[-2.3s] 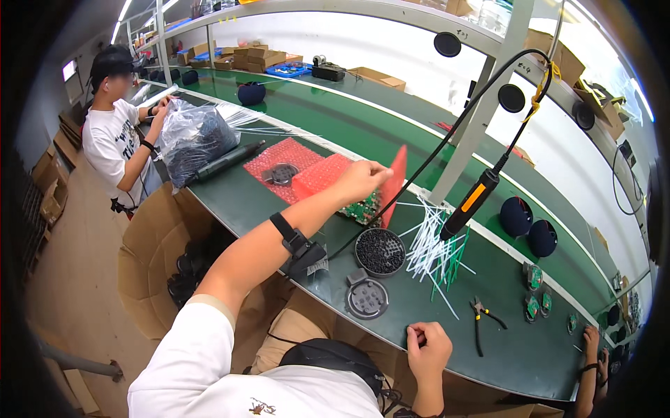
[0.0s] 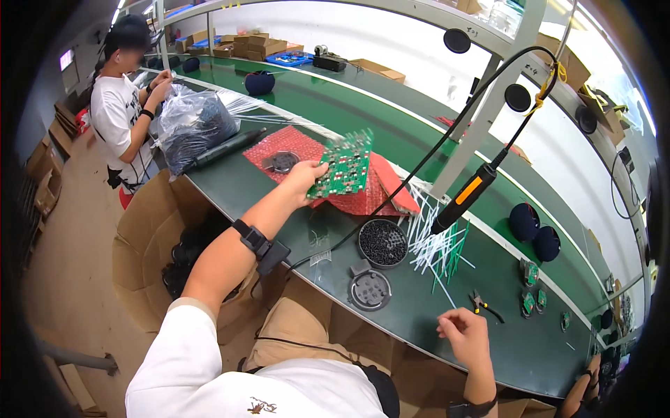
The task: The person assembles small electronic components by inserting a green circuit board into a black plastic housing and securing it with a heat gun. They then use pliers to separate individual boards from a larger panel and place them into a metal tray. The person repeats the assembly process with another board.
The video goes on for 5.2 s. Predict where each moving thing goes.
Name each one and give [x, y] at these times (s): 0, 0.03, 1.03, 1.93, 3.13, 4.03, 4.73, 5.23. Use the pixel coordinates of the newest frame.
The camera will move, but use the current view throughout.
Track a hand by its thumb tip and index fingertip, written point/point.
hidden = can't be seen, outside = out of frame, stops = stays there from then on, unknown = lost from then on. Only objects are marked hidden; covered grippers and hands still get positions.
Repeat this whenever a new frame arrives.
large green circuit board panel: [343, 165] [341, 163] [462, 268] [470, 237] [477, 244] [478, 254] [476, 266] [477, 264]
black and yellow pliers: [481, 305] [481, 305] [480, 328] [473, 342] [467, 326] [479, 315] [481, 318] [489, 310]
left hand: [328, 161]/[335, 166] [327, 161]/[335, 166] [432, 308]/[432, 257] [454, 252]/[456, 221] [460, 258]/[462, 228] [460, 265]/[462, 231] [461, 271]/[465, 240] [462, 265]/[468, 240]
right hand: [442, 321]/[441, 320] [440, 320]/[438, 319] [477, 333]/[474, 318] [447, 354]/[449, 350] [449, 333]/[455, 324] [457, 325]/[460, 315] [460, 332]/[459, 317] [470, 320]/[472, 307]

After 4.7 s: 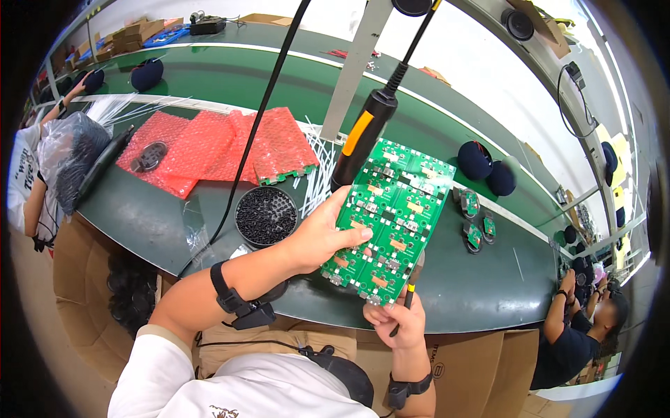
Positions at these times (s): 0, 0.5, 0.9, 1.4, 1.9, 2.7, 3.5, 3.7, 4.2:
large green circuit board panel: [389, 222] [391, 218] [388, 223] [390, 247] [391, 237] [387, 228] [380, 222] [379, 214] [390, 277]
black and yellow pliers: [411, 286] [422, 271] [421, 272] [435, 268] [440, 254] [419, 273] [426, 248] [428, 257] [471, 234]
left hand: [370, 232]/[371, 189] [370, 225]/[374, 189] [369, 218]/[376, 200] [374, 233]/[383, 219] [373, 232]/[381, 214] [369, 221]/[376, 205] [363, 214]/[370, 193] [370, 219]/[376, 195] [356, 210]/[392, 246]
right hand: [390, 304]/[384, 286] [401, 284]/[401, 268] [398, 284]/[399, 262] [416, 282]/[413, 263] [420, 265]/[422, 254] [399, 286]/[399, 266] [411, 262]/[415, 249] [410, 272]/[414, 252] [453, 265]/[449, 235]

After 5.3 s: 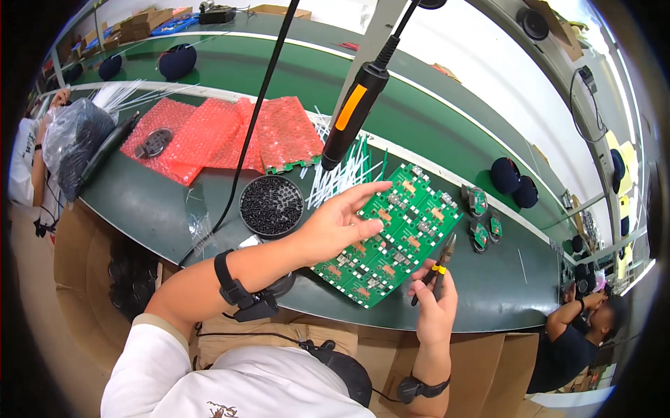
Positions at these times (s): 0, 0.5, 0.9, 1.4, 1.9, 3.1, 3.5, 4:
large green circuit board panel: [389, 235] [387, 222] [384, 213] [386, 220] [384, 205] [386, 226] [428, 196] [396, 209]
black and yellow pliers: [440, 270] [414, 282] [403, 290] [408, 291] [399, 299] [415, 283] [433, 275] [414, 283]
left hand: [380, 222]/[388, 182] [374, 210]/[371, 167] [370, 204]/[368, 163] [376, 217]/[383, 192] [370, 210]/[376, 181] [375, 221]/[381, 174] [362, 210]/[361, 163] [369, 216]/[374, 165]
right hand: [418, 283]/[426, 262] [392, 298]/[400, 277] [383, 303]/[390, 289] [387, 309]/[383, 292] [379, 313]/[383, 297] [397, 298]/[393, 283] [417, 289]/[413, 275] [393, 300]/[397, 281]

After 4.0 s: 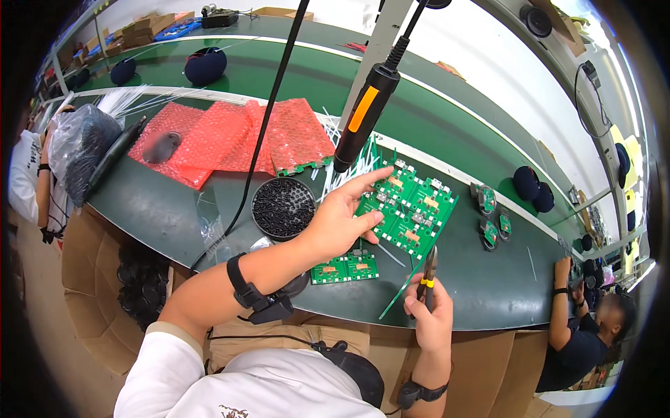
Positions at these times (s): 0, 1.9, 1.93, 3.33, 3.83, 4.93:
large green circuit board panel: [408, 209] [410, 223] [410, 223] hidden hidden hidden
black and yellow pliers: [427, 282] [438, 268] [438, 268] [448, 203] [432, 195] [435, 200]
small green circuit board: [329, 271] [329, 271] [329, 271] [323, 282] [329, 281] [213, 156]
small green circuit board: [362, 266] [362, 266] [362, 266] [363, 272] [363, 281] [316, 258]
thin green board edge strip: [410, 280] [417, 285] [416, 285] [401, 228] stops
left hand: [383, 216]/[386, 165] [389, 231]/[402, 187] [388, 231]/[403, 187] [322, 293]/[314, 261] [324, 289]/[336, 255] [215, 152]/[214, 147]
right hand: [407, 299]/[410, 280] [419, 284]/[420, 264] [419, 284]/[420, 265] [441, 221]/[437, 212] [423, 204]/[440, 183] [310, 261]/[308, 243]

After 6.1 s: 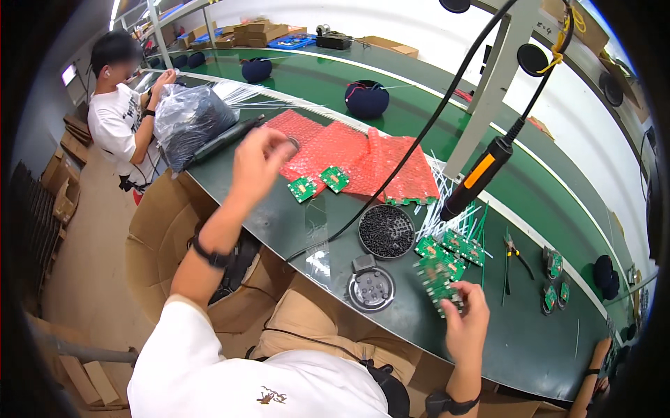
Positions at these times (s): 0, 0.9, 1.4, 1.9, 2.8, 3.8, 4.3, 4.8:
round black plastic housing: [289, 145] [289, 145] [289, 145] [286, 140] [364, 282] [427, 305] [427, 319] [429, 335]
small green circuit board: [432, 275] [363, 293] [267, 183] stops
small green circuit board: [447, 299] [392, 321] [465, 328] [457, 326] [455, 323] [462, 324] [459, 323] [441, 326]
left hand: [290, 152]/[285, 139] [350, 289]/[364, 267] [263, 157]/[257, 133] [275, 144]/[264, 136] [349, 270]/[359, 254] [380, 309]/[409, 284] [402, 344]/[416, 316] [430, 324]/[440, 312]
right hand: [444, 304]/[454, 289] [390, 311]/[396, 309] [469, 317]/[470, 316] [462, 320]/[467, 315] [461, 319]/[468, 308] [470, 322]/[480, 315] [471, 321]/[478, 314] [452, 328]/[460, 321]

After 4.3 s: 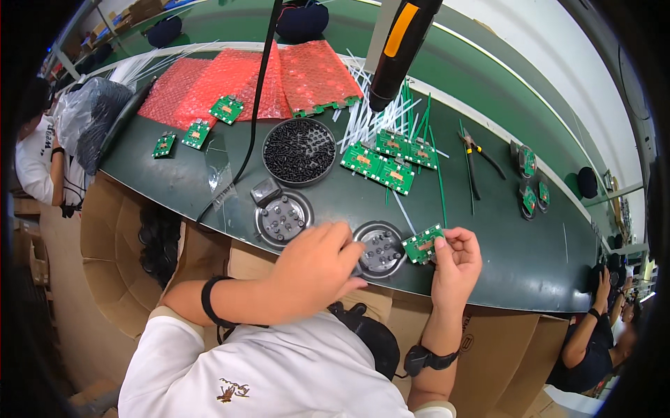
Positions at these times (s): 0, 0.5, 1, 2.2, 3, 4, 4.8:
round black plastic housing: [378, 250] [383, 271] [383, 271] [395, 261] [398, 261] [393, 253] [412, 248]
small green circuit board: [424, 245] [397, 256] [407, 265] hidden hidden hidden hidden
left hand: [356, 285]/[364, 248] [381, 257]/[390, 239] [372, 259]/[383, 223] [385, 272]/[387, 245] [385, 267]/[391, 242] [388, 259]/[388, 242] [329, 142]/[306, 121]
right hand: [439, 240]/[446, 229] [414, 255]/[422, 244] [411, 267]/[418, 234] [392, 263]/[400, 246] [394, 261]/[403, 247] [391, 256]/[404, 246] [410, 256]/[424, 245]

